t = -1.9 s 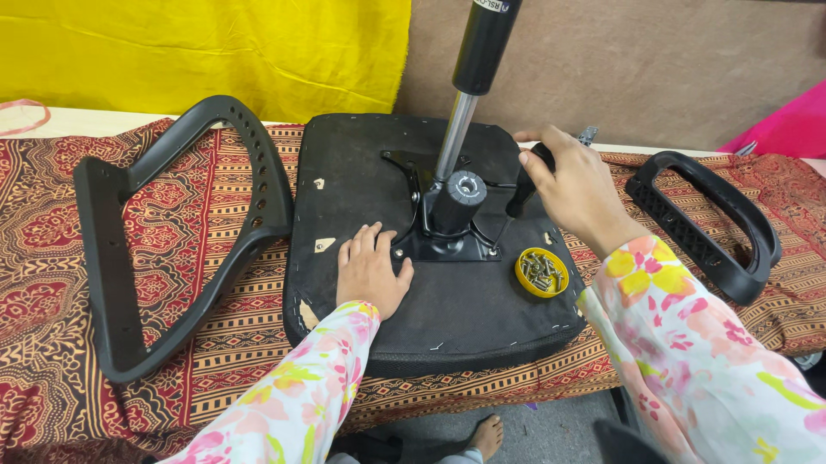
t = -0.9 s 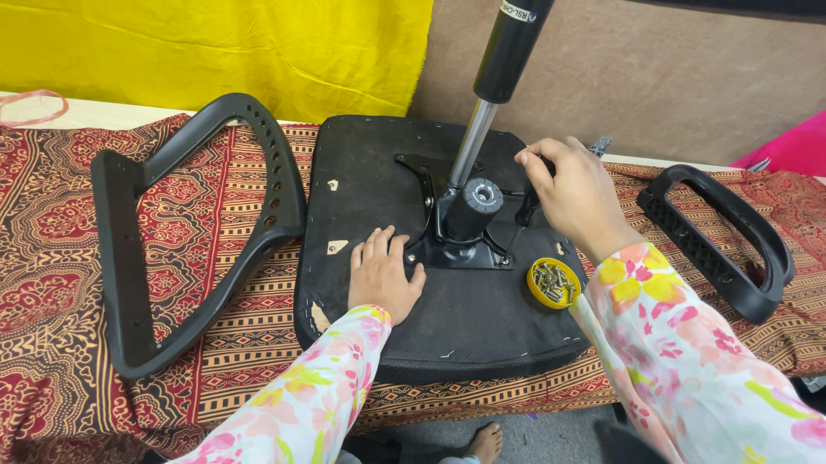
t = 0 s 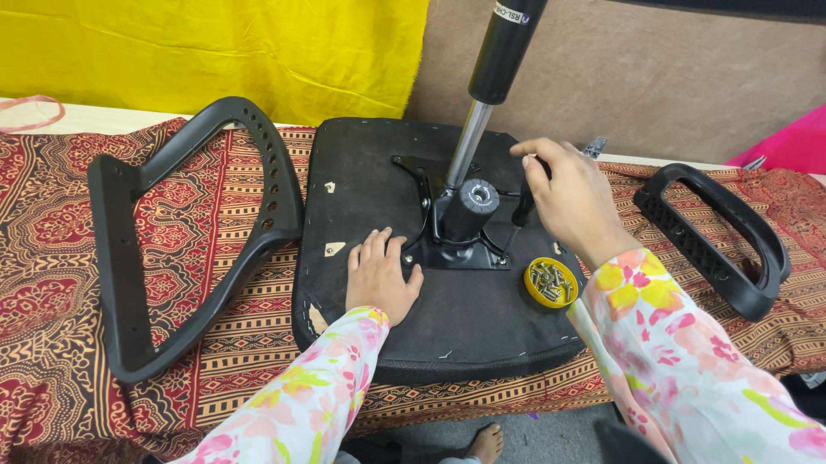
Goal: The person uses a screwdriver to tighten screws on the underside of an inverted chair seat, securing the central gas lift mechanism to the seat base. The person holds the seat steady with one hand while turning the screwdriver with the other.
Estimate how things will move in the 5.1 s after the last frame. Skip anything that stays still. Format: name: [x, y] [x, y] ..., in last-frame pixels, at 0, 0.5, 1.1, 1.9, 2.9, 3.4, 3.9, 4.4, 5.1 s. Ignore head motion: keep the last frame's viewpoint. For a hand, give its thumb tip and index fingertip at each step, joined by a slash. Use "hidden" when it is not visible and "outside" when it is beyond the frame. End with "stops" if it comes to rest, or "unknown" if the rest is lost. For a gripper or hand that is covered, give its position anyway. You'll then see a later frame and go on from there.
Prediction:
right hand: [531, 164]/[523, 156] [527, 164]/[529, 157] [527, 162]/[527, 156] [543, 166]/[538, 163] [542, 168]/[535, 157] [547, 167]/[538, 156] [547, 173]/[541, 156] [551, 170]/[542, 160] [546, 169]/[539, 165]

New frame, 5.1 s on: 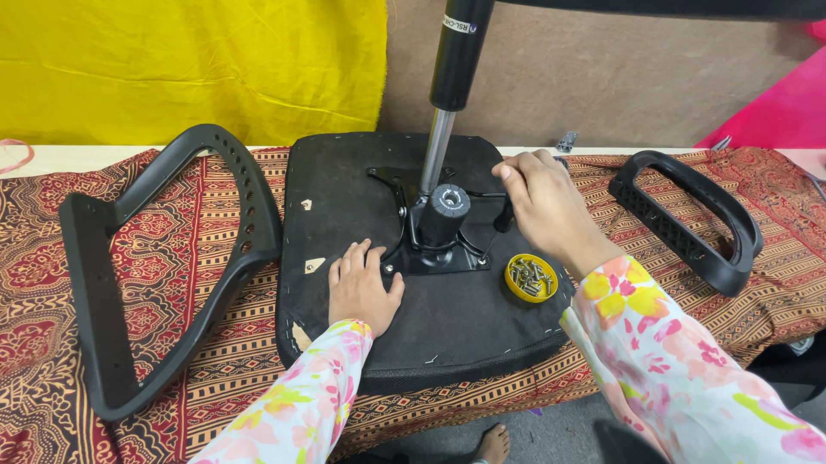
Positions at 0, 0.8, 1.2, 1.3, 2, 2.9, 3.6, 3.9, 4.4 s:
right hand: [508, 171]/[503, 167] [515, 179]/[500, 169] [509, 182]/[497, 162] [503, 182]/[500, 170] [505, 176]/[509, 169] [512, 185]/[519, 179] [508, 178]/[502, 150] [515, 179]/[518, 180] [514, 183]/[521, 171]

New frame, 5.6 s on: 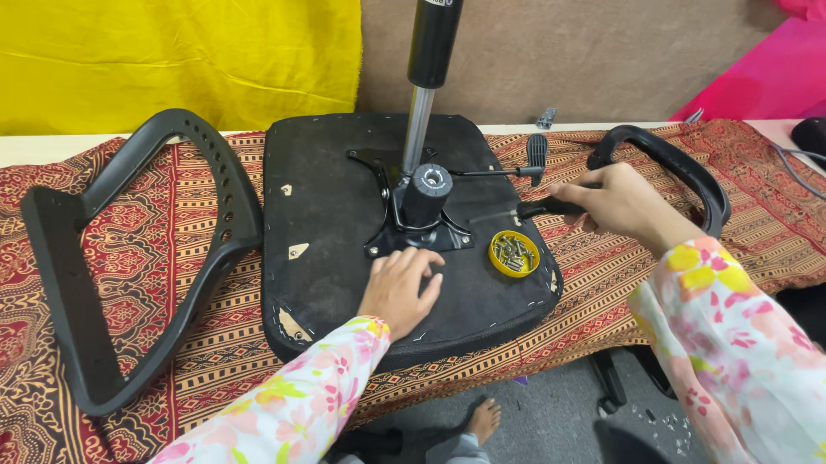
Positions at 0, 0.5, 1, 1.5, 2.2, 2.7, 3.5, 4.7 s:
black-handled screwdriver: [532, 208] [557, 223] [551, 229] [532, 211] [419, 181] [377, 166] [361, 142] [358, 140]
small metal screw: hidden hidden hidden hidden [386, 224] [340, 197] [345, 166] [334, 150]
left hand: [439, 280]/[437, 265] [500, 251]/[496, 241] [506, 261]/[501, 254] [502, 261]/[490, 261] [391, 229]/[384, 220] [341, 199]/[336, 196] [342, 164]/[345, 161] [343, 172]/[339, 161]
right hand: [556, 190]/[560, 201] [575, 237]/[553, 239] [550, 251]/[536, 243] [538, 246]/[521, 233] [443, 213]/[424, 204] [383, 173]/[383, 153] [366, 152]/[371, 141] [364, 146]/[368, 129]

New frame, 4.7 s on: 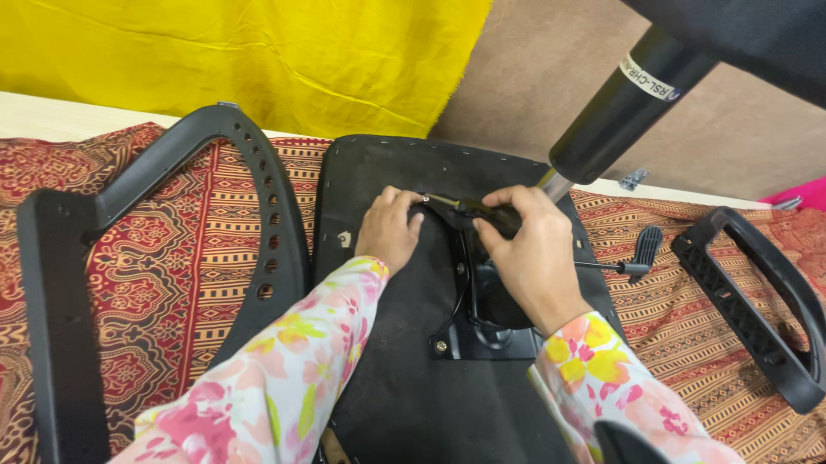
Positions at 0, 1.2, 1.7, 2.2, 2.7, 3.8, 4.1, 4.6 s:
black-handled screwdriver: [475, 210] [457, 168] [458, 158] [453, 162] [450, 161] [455, 165] [461, 167] [462, 159]
left hand: [419, 214]/[418, 198] [424, 252]/[415, 217] [422, 253]/[413, 217] unknown
right hand: [480, 221]/[493, 201] [459, 168]/[463, 151] [462, 155]/[466, 138] [458, 159]/[462, 141] [456, 157]/[460, 139] [452, 153]/[467, 142] [459, 147]/[468, 146] [459, 123]/[475, 134]

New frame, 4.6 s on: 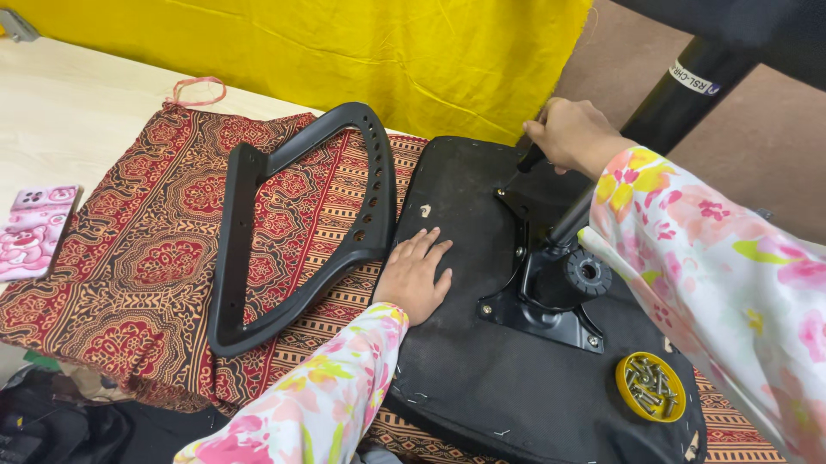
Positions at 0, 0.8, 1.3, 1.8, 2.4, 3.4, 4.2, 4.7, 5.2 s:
left hand: [449, 272]/[447, 241] [444, 268]/[440, 237] [442, 269]/[437, 236] [443, 266]/[436, 234] [444, 266]/[437, 234] [441, 268]/[436, 235] [440, 269]/[436, 237] [436, 269]/[434, 236] [434, 267]/[430, 234]
right hand: [529, 127]/[544, 140] [529, 140]/[539, 140] [531, 142]/[540, 141] [532, 141]/[541, 141] [533, 140]/[543, 138] [531, 131]/[551, 111] [535, 114]/[535, 116] [528, 123]/[532, 121] [526, 116]/[532, 112]

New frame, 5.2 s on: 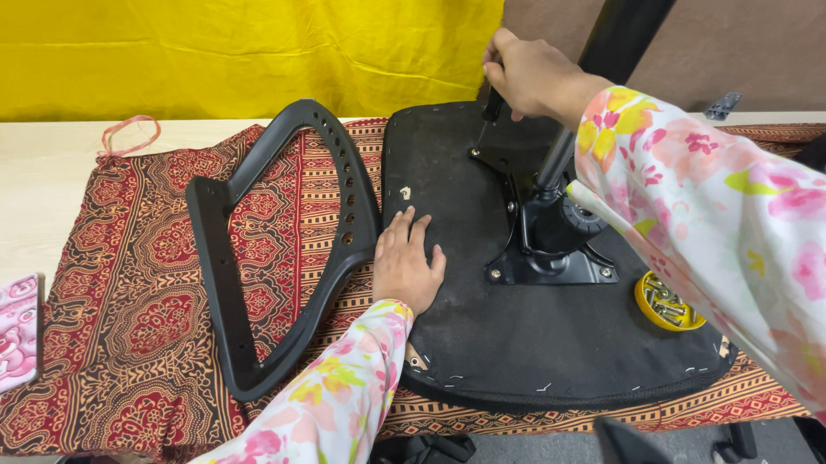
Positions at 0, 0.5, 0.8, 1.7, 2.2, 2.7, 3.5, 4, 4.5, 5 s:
right hand: [489, 67]/[493, 61] [488, 64]/[494, 57] [489, 64]/[496, 57] [496, 58]/[529, 81] [490, 54]/[501, 49] [493, 55]/[502, 51] [494, 68]/[499, 71] [490, 63]/[486, 61] [490, 59]/[484, 52] [490, 65]/[483, 58]

